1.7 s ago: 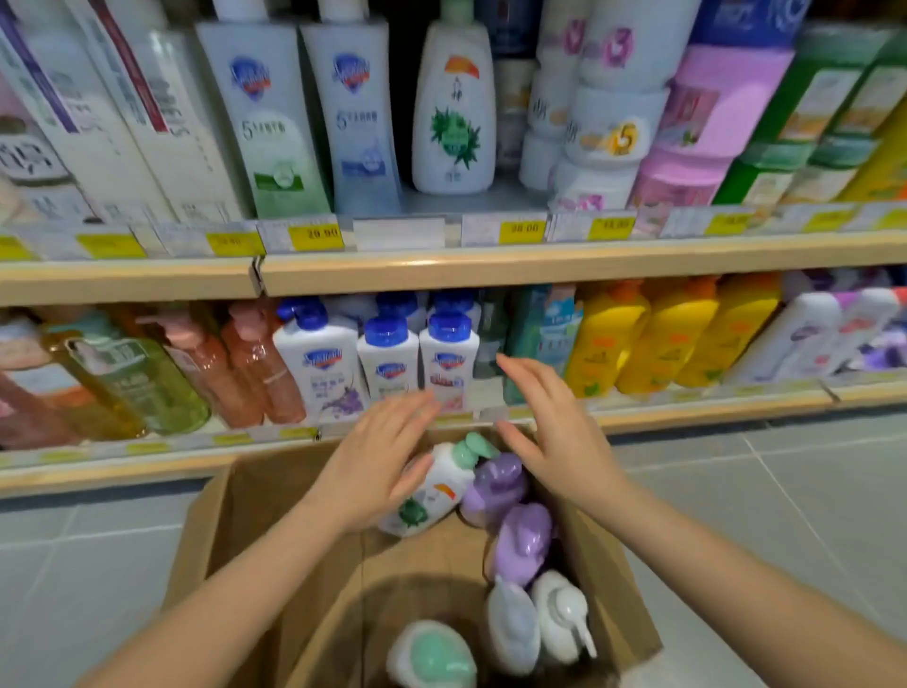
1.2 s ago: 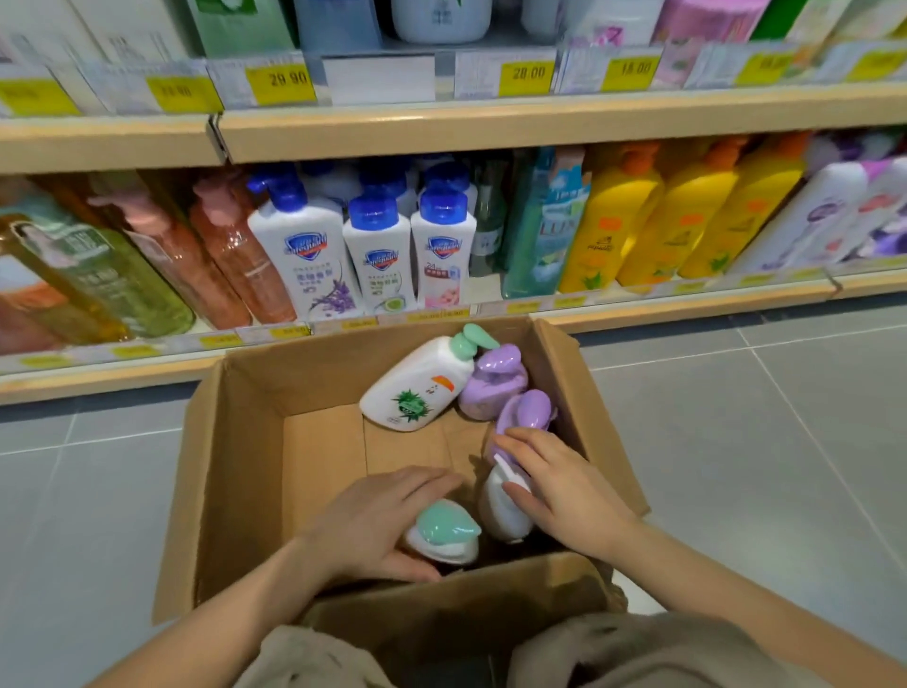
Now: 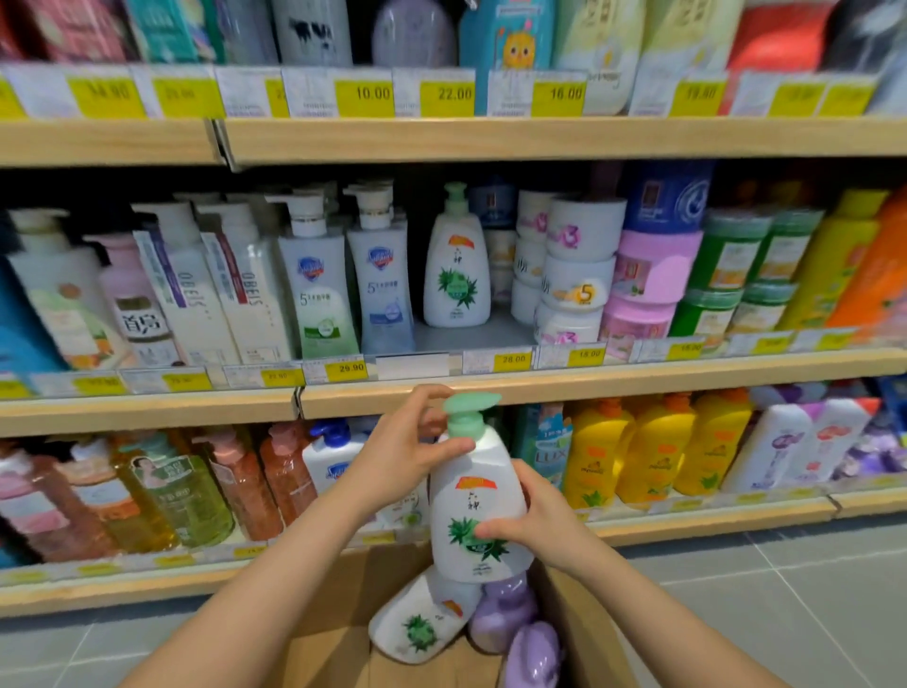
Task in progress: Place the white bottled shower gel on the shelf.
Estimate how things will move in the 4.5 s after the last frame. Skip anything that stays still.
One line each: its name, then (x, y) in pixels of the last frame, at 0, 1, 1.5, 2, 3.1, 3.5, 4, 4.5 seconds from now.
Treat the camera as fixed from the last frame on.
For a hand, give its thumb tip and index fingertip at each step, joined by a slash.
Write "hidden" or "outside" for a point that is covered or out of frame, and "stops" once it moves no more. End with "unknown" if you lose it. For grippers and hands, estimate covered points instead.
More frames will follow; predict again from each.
white bottle with green pump: (478, 499) (500, 276) (468, 283) (463, 283) (456, 271) stops
white bottle with green pump: (422, 616) (422, 616) (422, 616) (422, 616) (422, 616) (454, 586) (440, 599) (472, 541)
left hand: (474, 446)/(461, 401) (529, 339)/(450, 250) (433, 357)/(418, 369) (430, 356)/(416, 368) (460, 526)/(464, 486) (456, 616)/(439, 568) (461, 599)/(437, 555) (486, 523)/(460, 478)
right hand: (475, 531)/(486, 472) (495, 307)/(511, 257) (466, 306)/(481, 267) (453, 315)/(487, 298) (532, 516)/(538, 477) (552, 604)/(546, 560) (541, 604)/(542, 553) (474, 564)/(483, 507)

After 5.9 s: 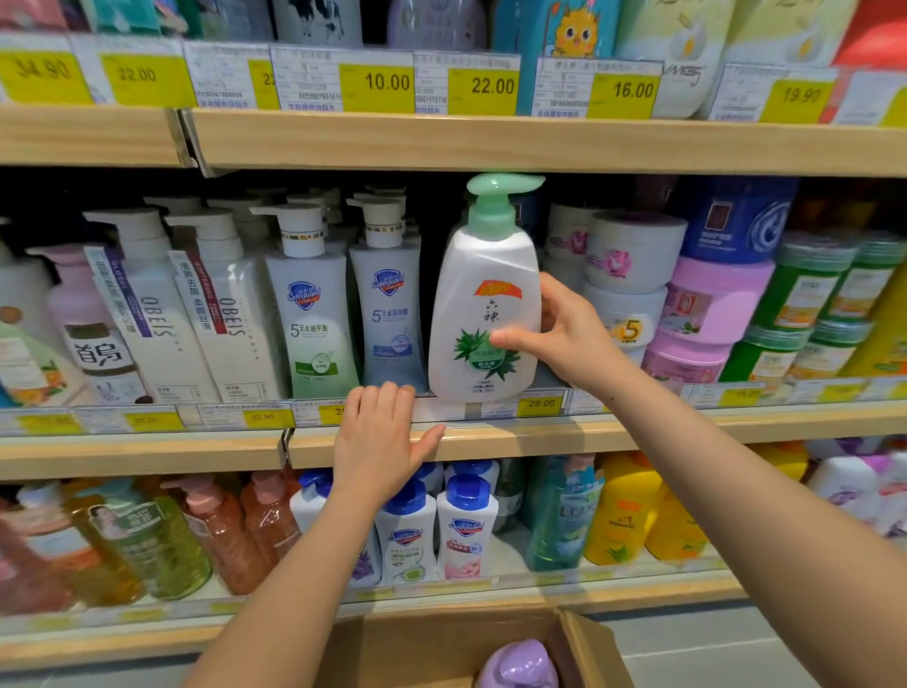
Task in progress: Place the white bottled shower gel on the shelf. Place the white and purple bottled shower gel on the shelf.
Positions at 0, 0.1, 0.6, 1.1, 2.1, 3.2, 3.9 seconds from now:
white pump bottle with cow print: outside outside outside outside outside (497, 685) (529, 307)
left hand: (438, 420)/(399, 403) (437, 420)/(398, 403) (437, 420)/(399, 404) (436, 419)/(400, 404) outside/(546, 683) (526, 601)/(499, 580) (537, 441)/(472, 307)
right hand: (492, 335)/(499, 282) (492, 340)/(499, 279) (482, 348)/(492, 292) (501, 345)/(507, 308) outside/(612, 640) outside/(503, 605) (501, 317)/(532, 263)

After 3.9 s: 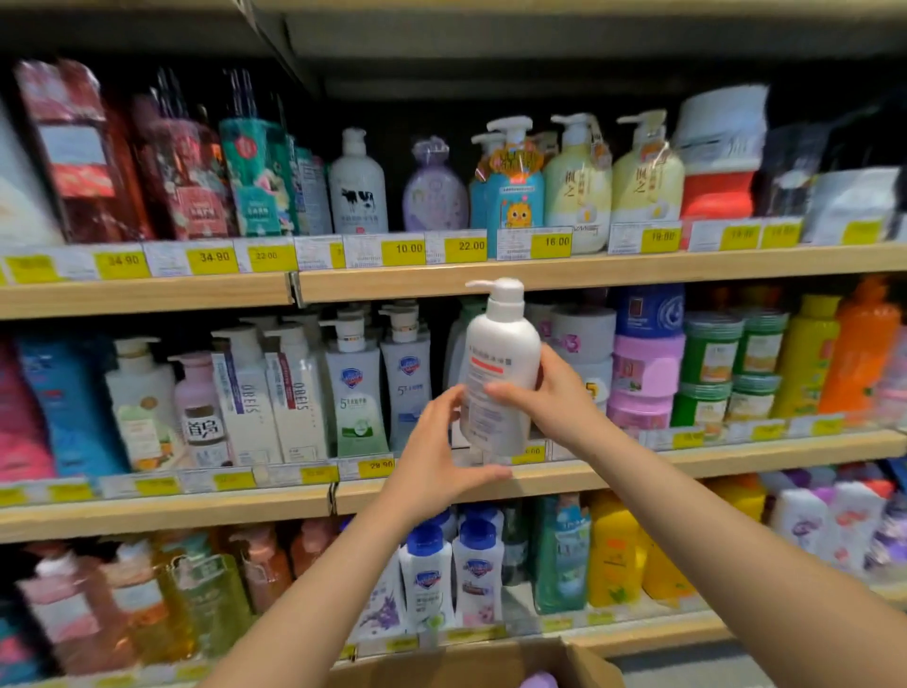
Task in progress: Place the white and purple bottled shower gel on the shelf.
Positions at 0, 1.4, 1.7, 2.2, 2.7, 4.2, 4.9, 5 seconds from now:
white pump bottle with cow print: (499, 376) (366, 171) (327, 138) (353, 189) (354, 193) stops
left hand: (514, 463)/(467, 379) (317, 245)/(293, 218) (283, 251)/(265, 245) (275, 244)/(262, 243) (274, 244)/(262, 247) (482, 493)/(485, 461) outside outside
right hand: (485, 383)/(502, 350) (365, 202)/(378, 128) (330, 175)/(344, 99) (349, 204)/(378, 178) (344, 214)/(374, 207) (550, 410)/(563, 364) outside outside

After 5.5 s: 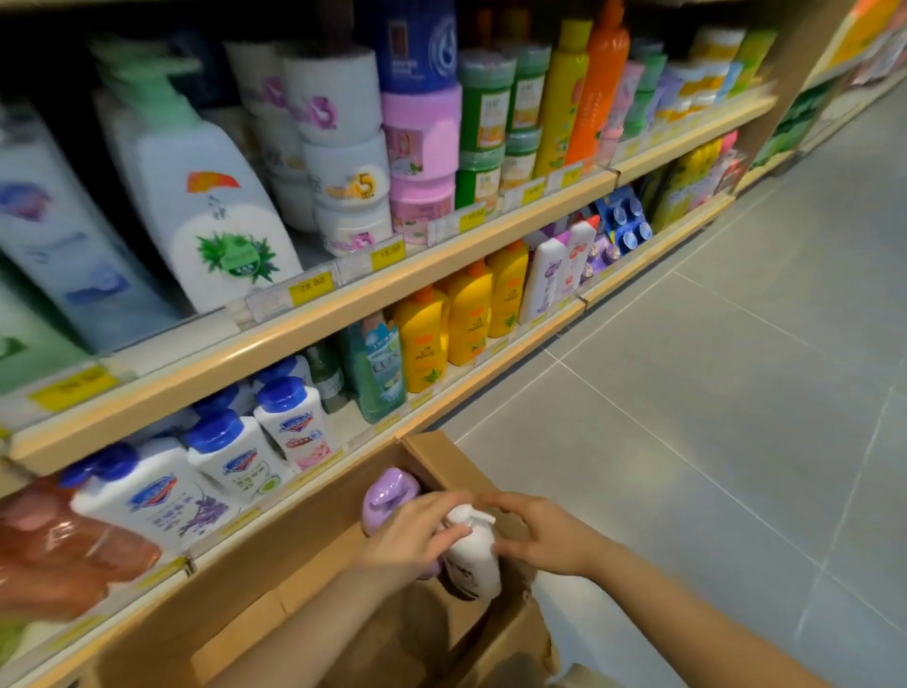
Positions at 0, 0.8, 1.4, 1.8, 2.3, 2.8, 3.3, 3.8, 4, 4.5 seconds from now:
white pump bottle with cow print: (471, 553) (213, 326) outside hidden hidden hidden hidden hidden hidden hidden
purple pump bottle: (427, 566) (427, 566) (427, 566) (427, 566) (427, 566) (427, 566) (427, 566) (427, 566) (427, 566) (429, 534)
left hand: (464, 520)/(470, 489) (273, 407)/(237, 307) (36, 264)/outside unknown
right hand: (487, 539)/(474, 496) (244, 326)/(243, 262) outside unknown

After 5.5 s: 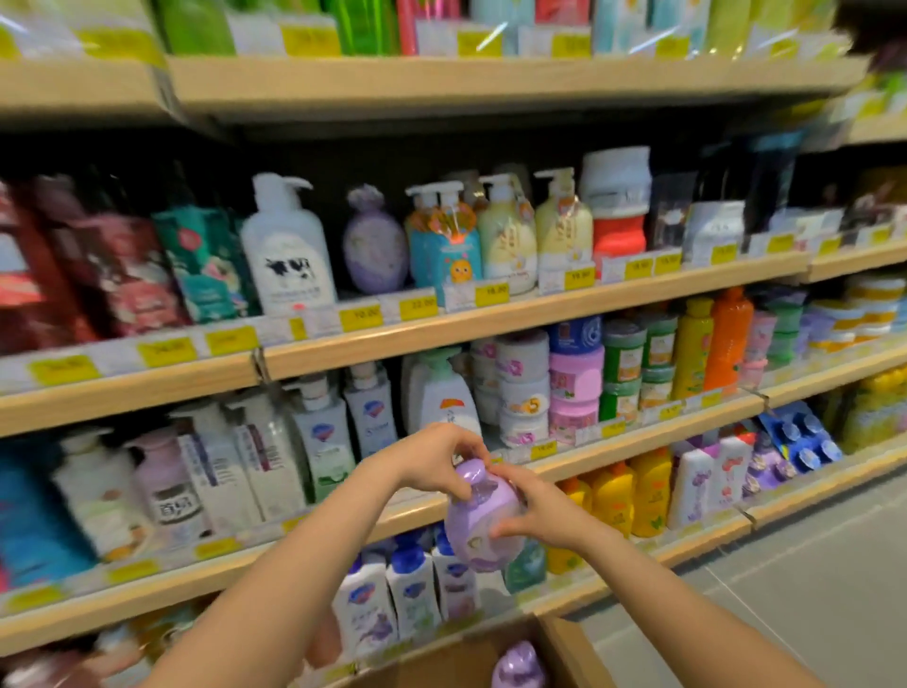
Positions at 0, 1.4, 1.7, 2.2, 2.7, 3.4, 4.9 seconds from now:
purple pump bottle: (482, 519) (414, 304) (379, 226) (361, 227) (369, 252) (371, 251) hidden
purple pump bottle: (517, 668) hidden hidden hidden hidden hidden (528, 683)
left hand: (466, 492)/(485, 470) (413, 359)/(399, 325) (283, 312)/(265, 307) (293, 335)/(265, 322) (288, 335)/(263, 320) (288, 335)/(264, 320) (533, 672)/(540, 634)
right hand: (485, 532)/(481, 465) (377, 313)/(441, 264) (344, 241)/(406, 190) (332, 234)/(386, 196) (340, 260)/(388, 221) (346, 263)/(393, 209) outside/(570, 657)

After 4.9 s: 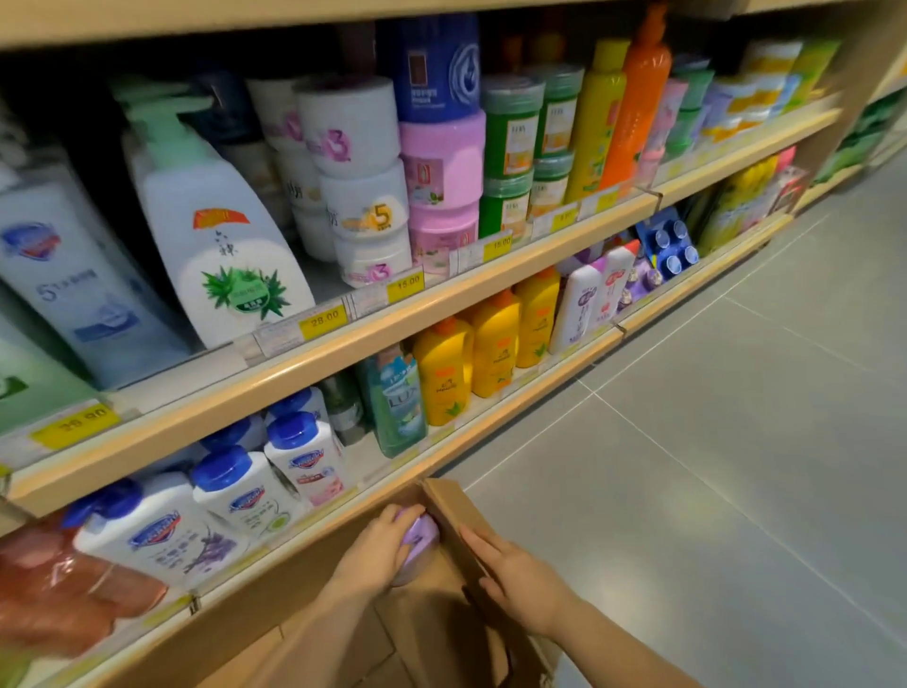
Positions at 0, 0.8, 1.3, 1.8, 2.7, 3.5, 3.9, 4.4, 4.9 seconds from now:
purple pump bottle: (414, 543) (356, 437) (198, 214) outside outside outside outside outside outside
left hand: (418, 536)/(422, 495) (343, 379)/(347, 329) (142, 95)/outside outside outside unknown
right hand: (478, 570)/(457, 516) (351, 508)/(375, 369) (176, 322)/(246, 95) unknown

